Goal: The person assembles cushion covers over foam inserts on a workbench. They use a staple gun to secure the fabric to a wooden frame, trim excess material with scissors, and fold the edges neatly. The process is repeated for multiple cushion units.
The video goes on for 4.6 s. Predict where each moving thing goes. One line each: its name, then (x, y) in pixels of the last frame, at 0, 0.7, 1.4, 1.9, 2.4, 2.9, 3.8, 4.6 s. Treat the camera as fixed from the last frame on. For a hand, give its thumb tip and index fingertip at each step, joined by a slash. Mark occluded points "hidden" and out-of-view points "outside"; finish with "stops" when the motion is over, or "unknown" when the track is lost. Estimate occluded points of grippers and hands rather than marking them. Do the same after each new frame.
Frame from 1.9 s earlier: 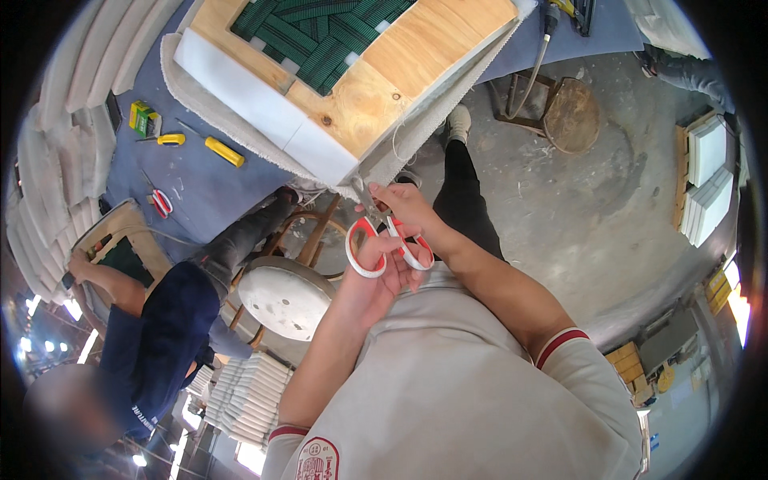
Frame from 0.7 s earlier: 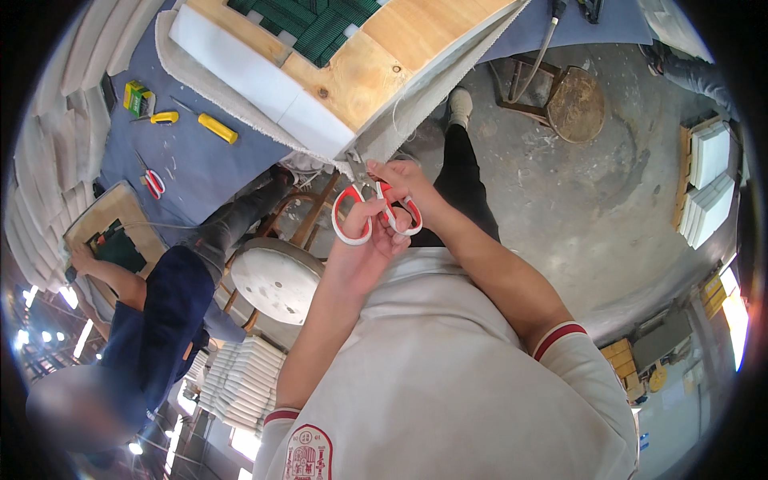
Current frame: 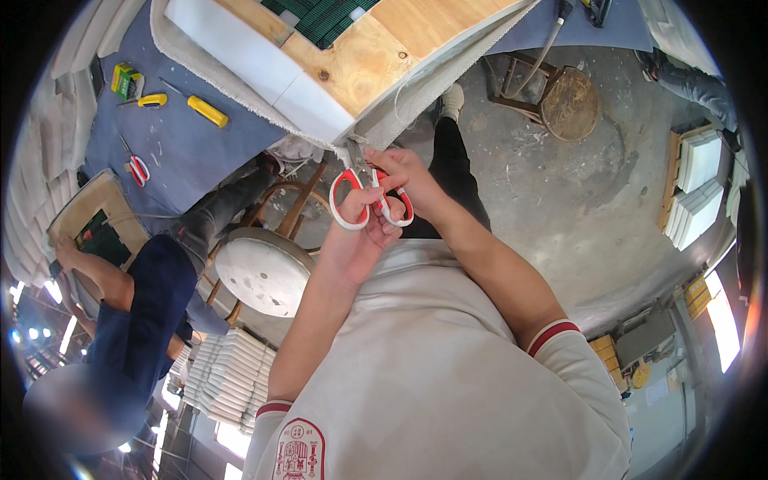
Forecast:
red and white scissors: (367, 190) (360, 198) (363, 190) (342, 234) (333, 255) (320, 232) hidden (333, 235)
left hand: (379, 184)/(402, 180) (364, 200)/(401, 194) (371, 188)/(397, 192) (341, 247)/(338, 243) (336, 252)/(336, 253) (322, 226)/(325, 226) (310, 135)/(314, 135) (337, 232)/(345, 237)
right hand: (370, 147)/(369, 174) (365, 127)/(368, 127) (371, 132)/(371, 133) (418, 145)/(416, 159) (341, 220)/(338, 180) (417, 149)/(420, 123) outside (456, 81)/(458, 80)

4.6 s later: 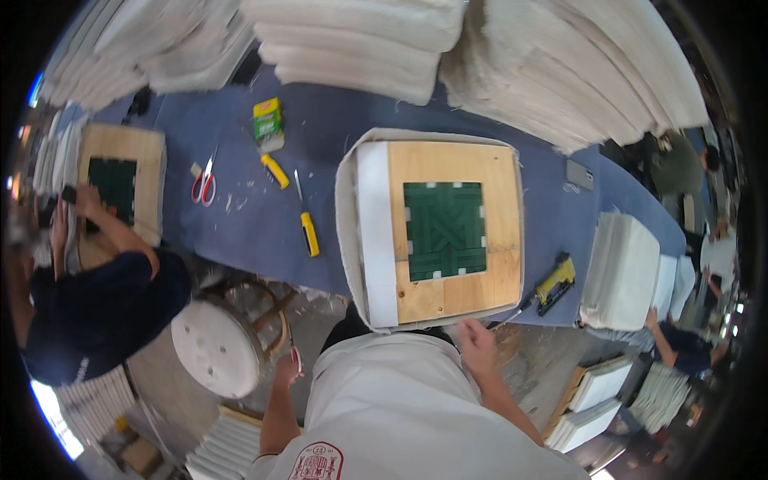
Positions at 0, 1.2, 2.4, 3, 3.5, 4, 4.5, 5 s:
red and white scissors: (295, 358) hidden (333, 355) (445, 355) (450, 355) (448, 347) stops
wood-framed seat cushion with white cover: (432, 230) (438, 298) (418, 227) (419, 263) stops
left hand: (301, 358)/(302, 364) (320, 366)/(321, 367) (346, 373)/(339, 369) (445, 351)/(462, 360) (449, 358)/(465, 361) (449, 345)/(464, 349) stops
right hand: (454, 330)/(454, 328) (471, 296)/(480, 214) (458, 310)/(450, 325) (451, 328)/(445, 341) (451, 328)/(450, 344) (451, 327)/(459, 348) (450, 329)/(462, 347) (450, 328)/(469, 343)

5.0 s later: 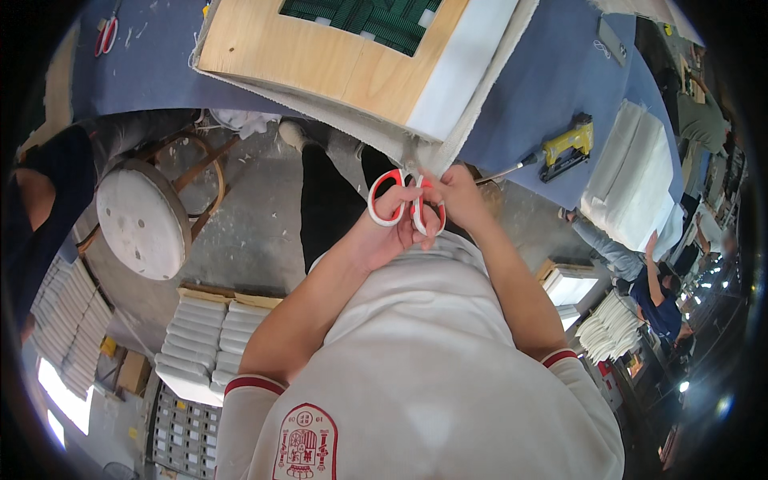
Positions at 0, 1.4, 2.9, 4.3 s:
red and white scissors: (407, 192) (387, 185) (177, 52) (172, 23)
wood-framed seat cushion with white cover: (362, 46) (362, 46) outside outside
left hand: (421, 187)/(433, 203) (391, 177)/(418, 195) (175, 67)/(166, 63) (257, 12)/outside
right hand: (418, 170)/(443, 197) (419, 170)/(419, 190) (325, 124)/(323, 111) (490, 36)/(529, 48)

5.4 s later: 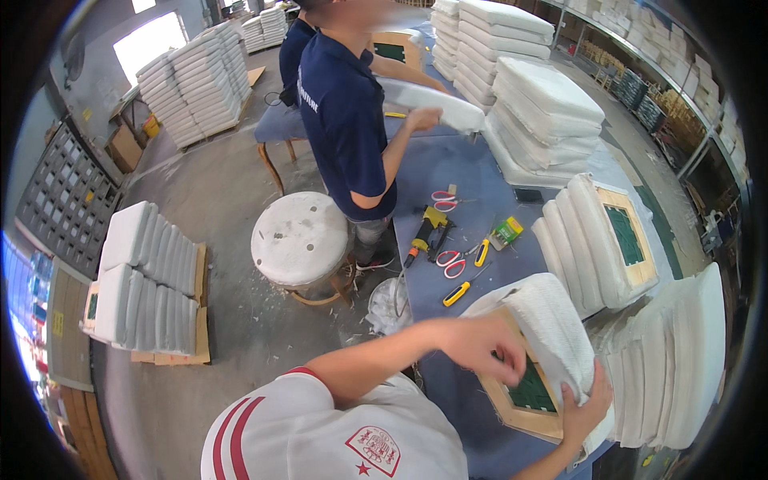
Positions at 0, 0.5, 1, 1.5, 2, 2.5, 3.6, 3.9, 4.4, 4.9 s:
wood-framed seat cushion with white cover: (540, 366) (536, 355) (556, 357) (588, 384) (592, 395) (609, 402) (608, 386) (600, 388) (598, 404) (595, 392)
left hand: (505, 382)/(511, 375) (472, 311)/(485, 269) (567, 368)/(606, 313) (577, 383)/(630, 338) (601, 393)/(629, 391) (613, 396)/(626, 402) (593, 371)/(633, 347) (588, 385)/(623, 340) (581, 406)/(622, 363) (605, 404)/(633, 360)
right hand: (562, 392)/(596, 362) (537, 339)/(566, 292) (584, 407)/(621, 387) (594, 425)/(579, 401) (577, 425)/(587, 403) (578, 425)/(592, 403) (566, 390)/(586, 377) (557, 380)/(577, 367) (514, 437)/(534, 433) outside

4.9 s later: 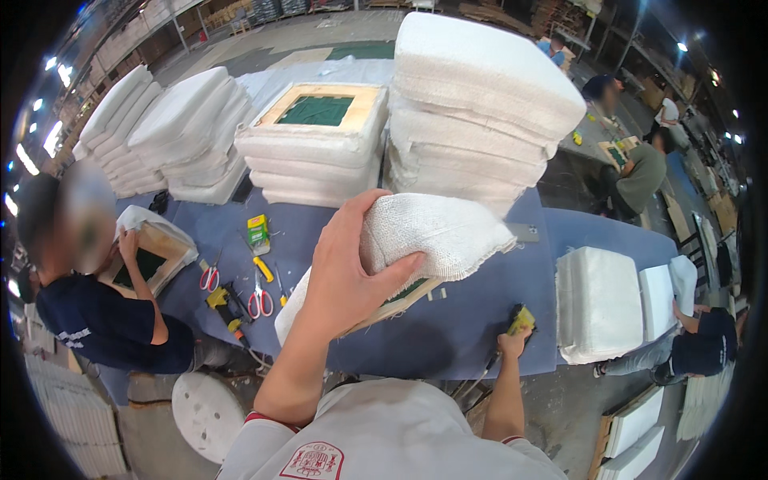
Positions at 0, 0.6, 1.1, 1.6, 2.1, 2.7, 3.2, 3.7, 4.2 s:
wood-framed seat cushion with white cover: (402, 258) (408, 253) (411, 241) (350, 259) (343, 270) (378, 263) (396, 322) (349, 327) (358, 312)
yellow pneumatic staple gun: (520, 324) (489, 351) (420, 329) (452, 313) (495, 326) (488, 327) stops
left hand: (415, 261)/(382, 201) (398, 267)/(370, 205) (370, 257)/(365, 193) (263, 298)/(257, 238) (341, 299)/(341, 232) (330, 312)/(319, 228) (339, 394)/(345, 310) (307, 366)/(352, 293) (327, 335)/(352, 272)
right hand: (504, 337)/(522, 327) (444, 349)/(452, 321) (389, 336)/(409, 298) (457, 338)/(461, 312) (472, 345)/(502, 323) (429, 376)/(402, 343) (442, 333)/(415, 304) (357, 359)/(350, 309) (373, 341)/(351, 290)

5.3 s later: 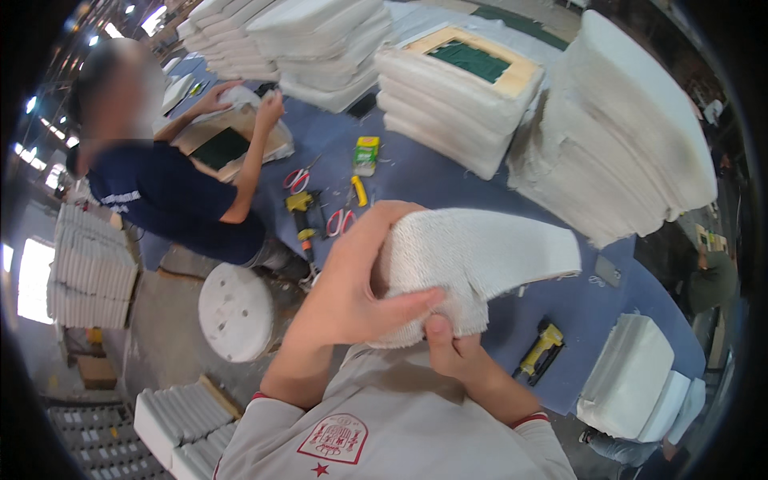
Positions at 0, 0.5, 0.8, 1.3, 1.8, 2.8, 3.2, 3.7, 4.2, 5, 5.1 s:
wood-framed seat cushion with white cover: (456, 266) (444, 222) (451, 226) (479, 235) (491, 236) (475, 230) (450, 232) (498, 249) (499, 276) (496, 302) (503, 302)
yellow pneumatic staple gun: (540, 350) (544, 347) (543, 344) (546, 355) (525, 329) (548, 322) (547, 360) (557, 365) (590, 381) (590, 381) hidden
left hand: (433, 295)/(426, 216) (468, 185)/(449, 148) (493, 197)/(470, 148) (504, 226)/(487, 159) (484, 229)/(488, 166) (471, 228)/(460, 160) (388, 236)/(397, 161) (464, 253)/(483, 181) (446, 241)/(465, 200) (404, 302)/(424, 243) (412, 300)/(438, 242)
right hand: (422, 321)/(416, 283) (526, 360)/(554, 345) (532, 356)/(556, 348) (504, 351)/(511, 334) (477, 328)/(497, 307) (530, 336)/(537, 328) (533, 366)/(550, 359) (555, 276)/(593, 232) (478, 289)/(511, 237) (527, 328)/(573, 301) (540, 330)/(593, 307)

